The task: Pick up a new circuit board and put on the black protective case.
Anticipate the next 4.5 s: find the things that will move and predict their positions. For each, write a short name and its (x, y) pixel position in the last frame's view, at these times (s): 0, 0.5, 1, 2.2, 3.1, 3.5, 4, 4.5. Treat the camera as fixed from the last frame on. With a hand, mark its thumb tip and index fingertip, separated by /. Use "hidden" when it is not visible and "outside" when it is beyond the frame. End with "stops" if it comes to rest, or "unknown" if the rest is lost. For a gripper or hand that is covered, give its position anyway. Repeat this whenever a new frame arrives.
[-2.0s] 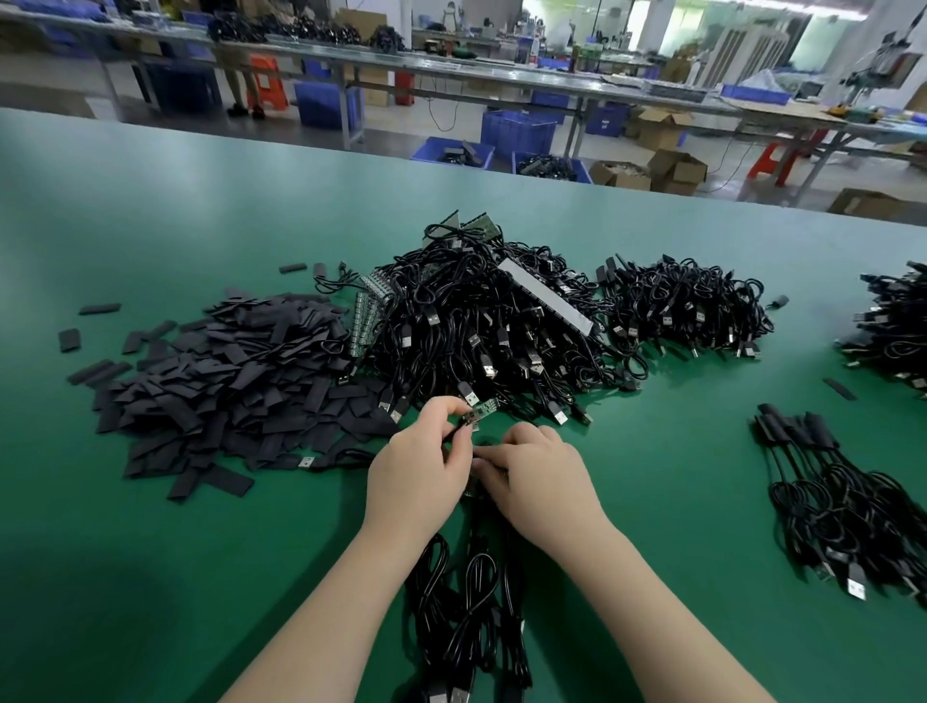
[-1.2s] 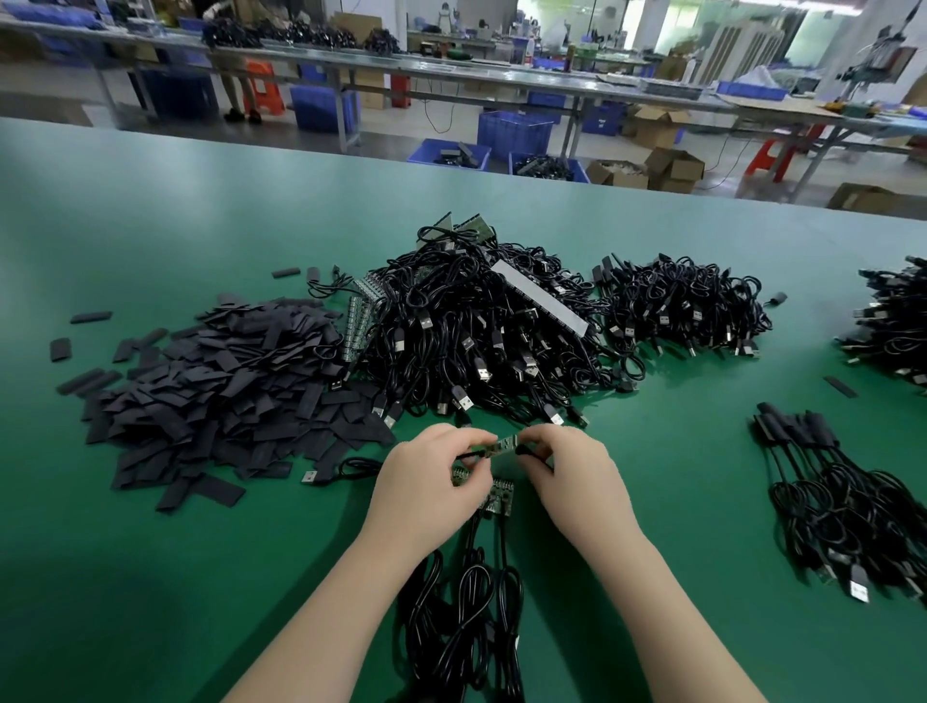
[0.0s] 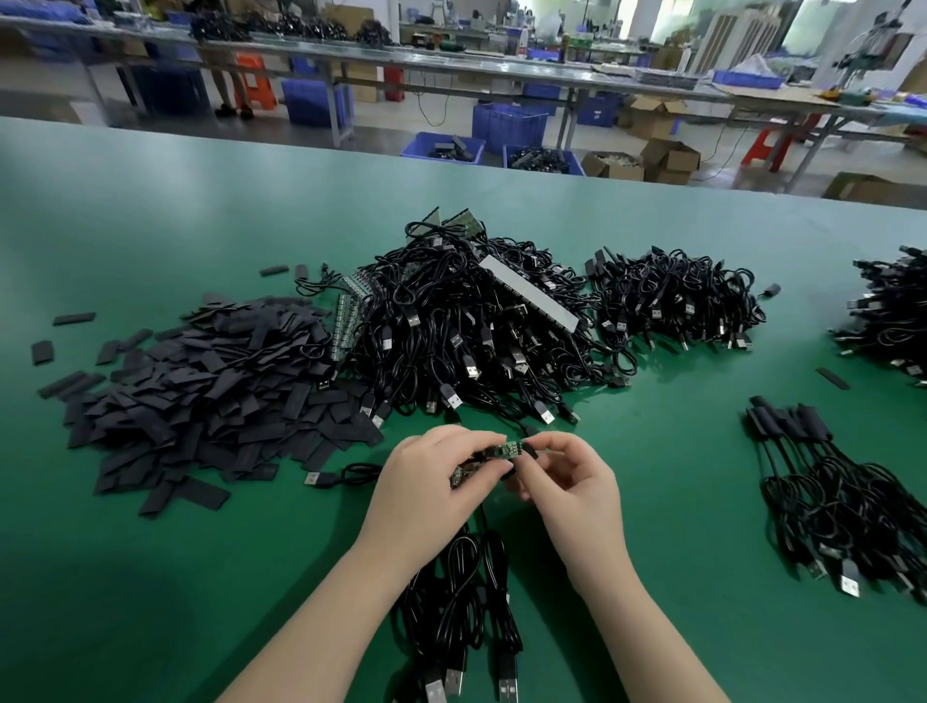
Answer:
small circuit board with black USB cable: (498, 452) (497, 456) (488, 455) (485, 454) (483, 459) (483, 463) (474, 461) (483, 459)
left hand: (505, 457)/(506, 434) (504, 462)/(503, 433) (497, 456)/(503, 441) (501, 461)/(504, 438) (495, 462)/(499, 448) (494, 461)/(502, 453) (491, 457)/(499, 442) (491, 462)/(499, 441)
right hand: (514, 458)/(522, 451) (521, 449)/(526, 442) (504, 463)/(509, 445) (522, 451)/(527, 437) (516, 450)/(515, 441) (506, 456)/(503, 452) (503, 453)/(511, 424) (512, 453)/(526, 406)

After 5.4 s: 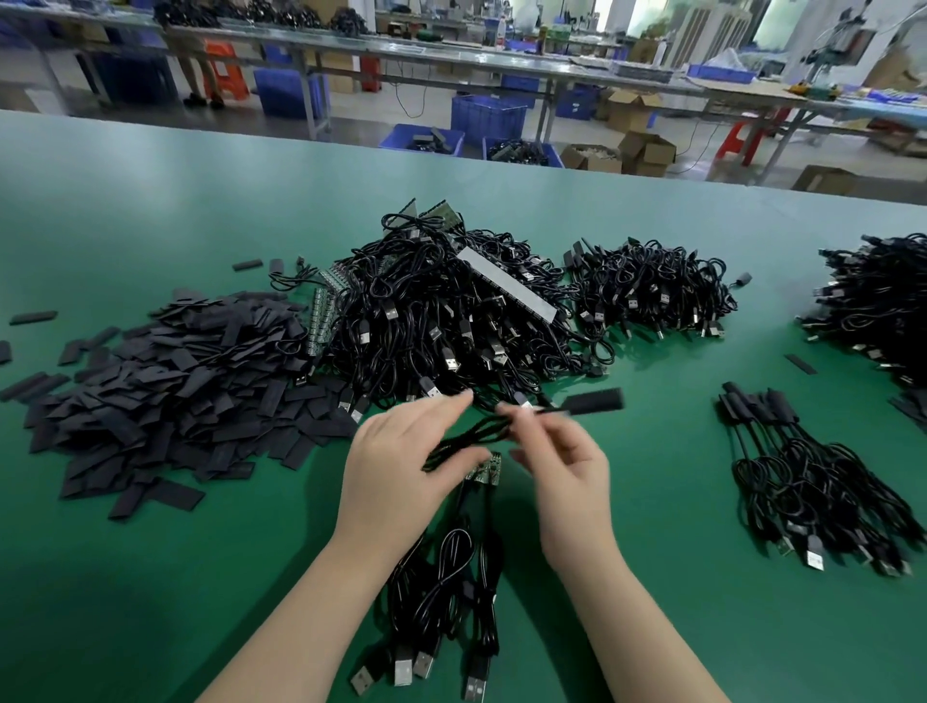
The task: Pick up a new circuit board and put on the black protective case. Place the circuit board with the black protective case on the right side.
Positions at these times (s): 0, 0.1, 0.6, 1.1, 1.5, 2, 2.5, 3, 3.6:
small circuit board with black USB cable: (490, 428) (556, 401) (695, 430) (738, 475) stops
black protective sleeve: (594, 401) (669, 377) (681, 405) (713, 407) stops
small circuit board with black USB cable: (490, 562) (490, 562) (490, 562) (481, 548) (479, 558) (484, 561) (485, 564) (517, 514) (441, 451)
small circuit board with black USB cable: (455, 558) (455, 558) (455, 558) (450, 545) (450, 561) (452, 569) (453, 571) (450, 567) (451, 576)
left hand: (481, 441)/(469, 395) (477, 435)/(454, 376) (472, 474)/(484, 446) (460, 464)/(452, 419) (457, 439)/(432, 377) (465, 444)/(447, 401) (465, 443)/(441, 408) (456, 442)/(434, 399) (424, 402)/(433, 382)
right hand: (512, 415)/(504, 418) (602, 379)/(586, 388) (716, 468)/(695, 445) (488, 461)/(495, 450) (471, 436)/(473, 427) (474, 440)/(478, 434) (472, 439)/(475, 442) (558, 401)/(556, 403) (543, 402)/(542, 415)

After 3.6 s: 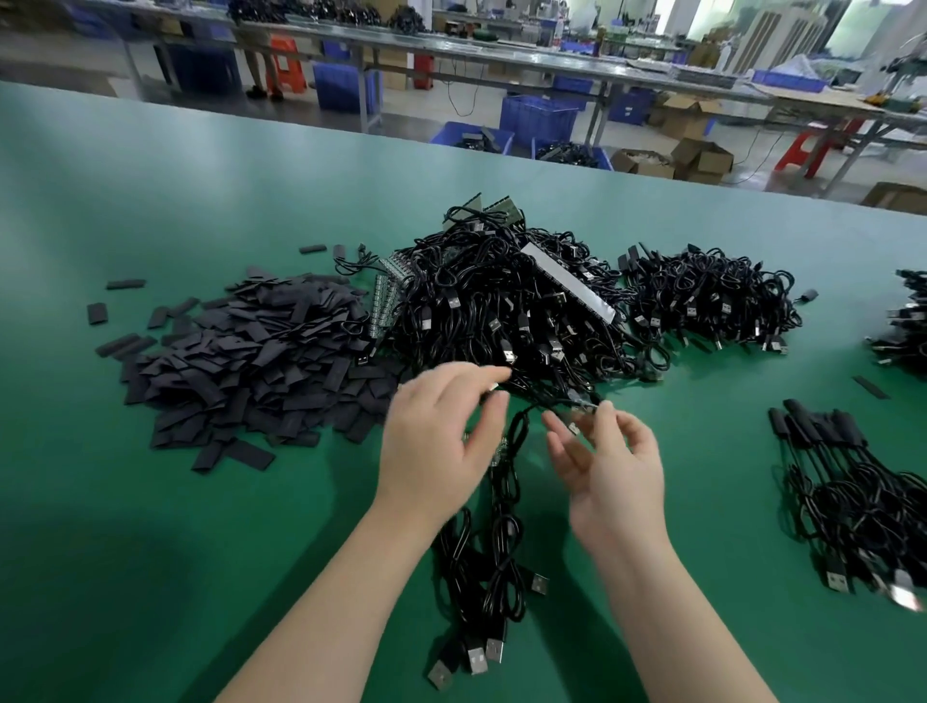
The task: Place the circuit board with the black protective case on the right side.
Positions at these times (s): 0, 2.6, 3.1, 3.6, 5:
small circuit board with black USB cable: (519, 432) hidden (513, 405) (535, 420) (539, 428)
right hand: (606, 399)/(604, 412) (426, 327)/(419, 295) (570, 417)/(587, 388) (561, 424)/(568, 402) (556, 427)/(567, 410)

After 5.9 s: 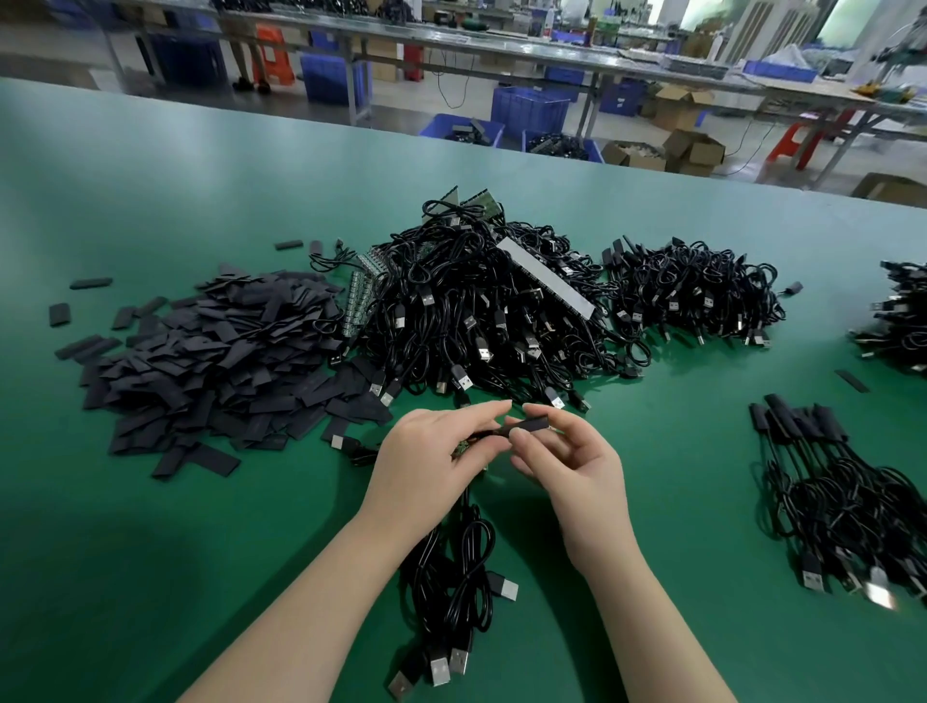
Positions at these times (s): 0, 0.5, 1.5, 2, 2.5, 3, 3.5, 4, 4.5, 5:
left hand: (504, 436)/(507, 397) (507, 436)/(511, 404) (503, 442)/(506, 431) (507, 439)/(514, 429) (499, 441)/(511, 423) (504, 454)/(510, 428) (506, 450)/(510, 427) (506, 450)/(510, 427) stops
right hand: (512, 436)/(521, 409) (523, 428)/(533, 404) (516, 430)/(525, 411) (510, 435)/(523, 412) (519, 424)/(524, 403) (532, 422)/(528, 406) (536, 422)/(540, 416) (536, 422)/(542, 414) (544, 418)/(549, 409) (535, 423)/(541, 412)

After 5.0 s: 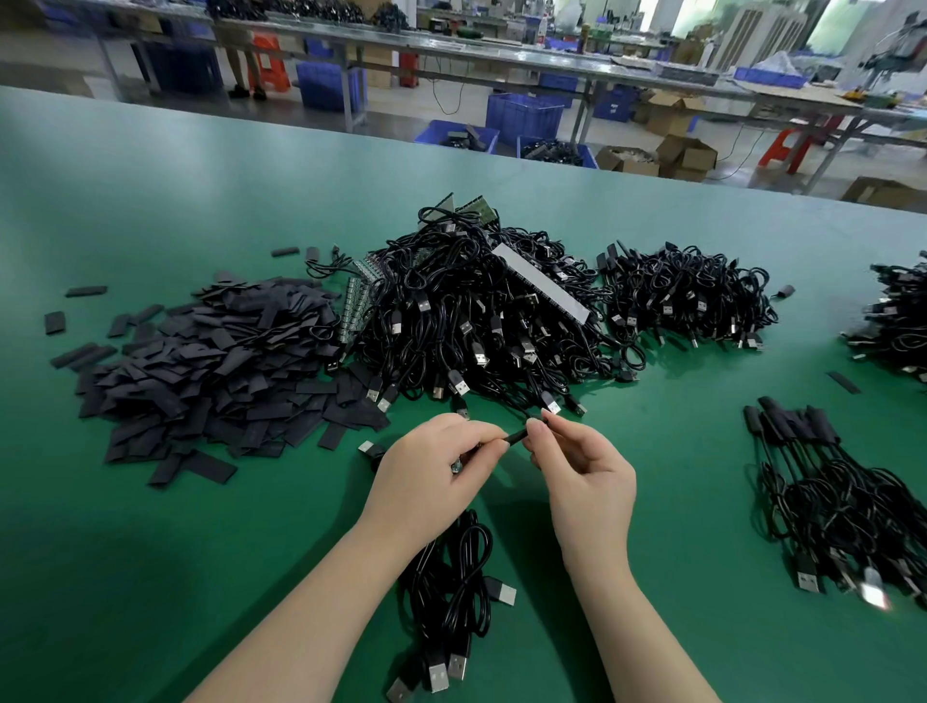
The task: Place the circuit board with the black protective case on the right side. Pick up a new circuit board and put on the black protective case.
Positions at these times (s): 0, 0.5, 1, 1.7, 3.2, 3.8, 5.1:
small circuit board with black USB cable: (482, 446) (486, 441) (474, 445) (468, 434) (494, 433) (714, 450) (776, 490)
black protective sleeve: (519, 435) (524, 434) (513, 430) (516, 415) (610, 411) (697, 411) (752, 414)
left hand: (499, 441)/(506, 439) (504, 446)/(506, 421) (494, 446)/(495, 425) (490, 427)/(491, 406) (507, 455)/(496, 380) (447, 419)/(470, 383) (489, 447)/(482, 396)
right hand: (532, 427)/(537, 416) (543, 423)/(548, 423) (530, 430)/(541, 410) (522, 431)/(537, 400) (527, 420)/(516, 416) (732, 472)/(721, 434) (494, 441)/(495, 424)

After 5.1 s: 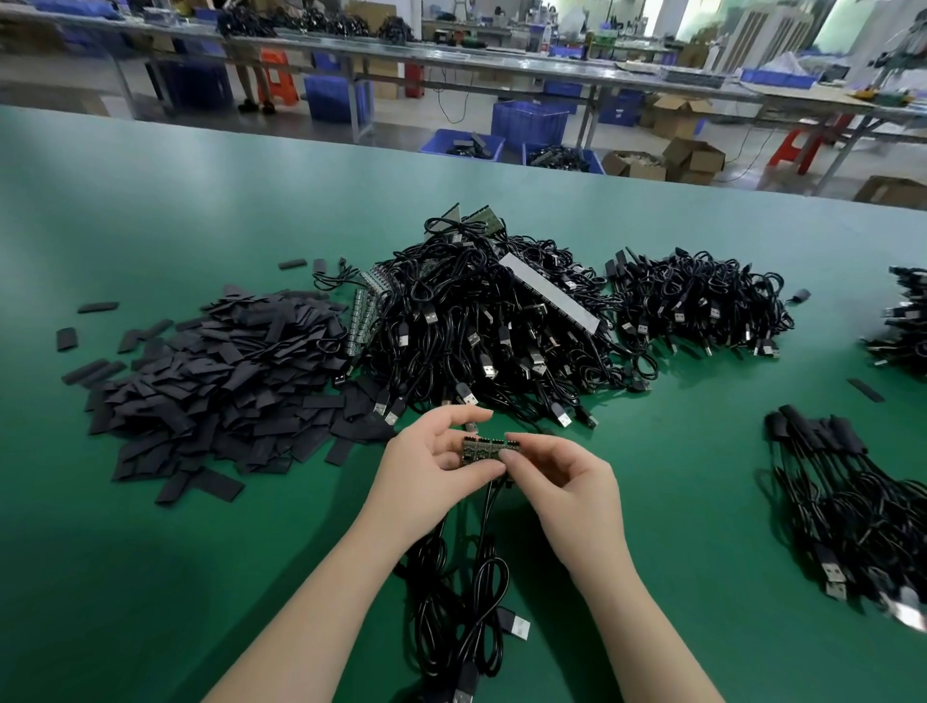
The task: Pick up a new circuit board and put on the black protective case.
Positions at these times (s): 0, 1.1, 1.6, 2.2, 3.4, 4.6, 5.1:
small circuit board with black USB cable: (488, 583) (490, 583) (489, 585) (494, 582) (491, 581) (605, 471) (639, 506)
circuit board panel with bunch of black USB cables: (440, 590) (442, 597) (441, 596) (445, 596) (446, 595) (467, 584) (473, 582)
left hand: (498, 463)/(490, 411) (498, 457)/(473, 428) (503, 459)/(478, 422) (493, 451)/(511, 436) (499, 457)/(502, 454) (481, 449)/(496, 425) (473, 447)/(497, 432)
right hand: (503, 456)/(505, 439) (508, 454)/(505, 451) (509, 452)/(505, 444) (510, 450)/(506, 440) (508, 450)/(509, 455) (831, 410)/(852, 422) outside

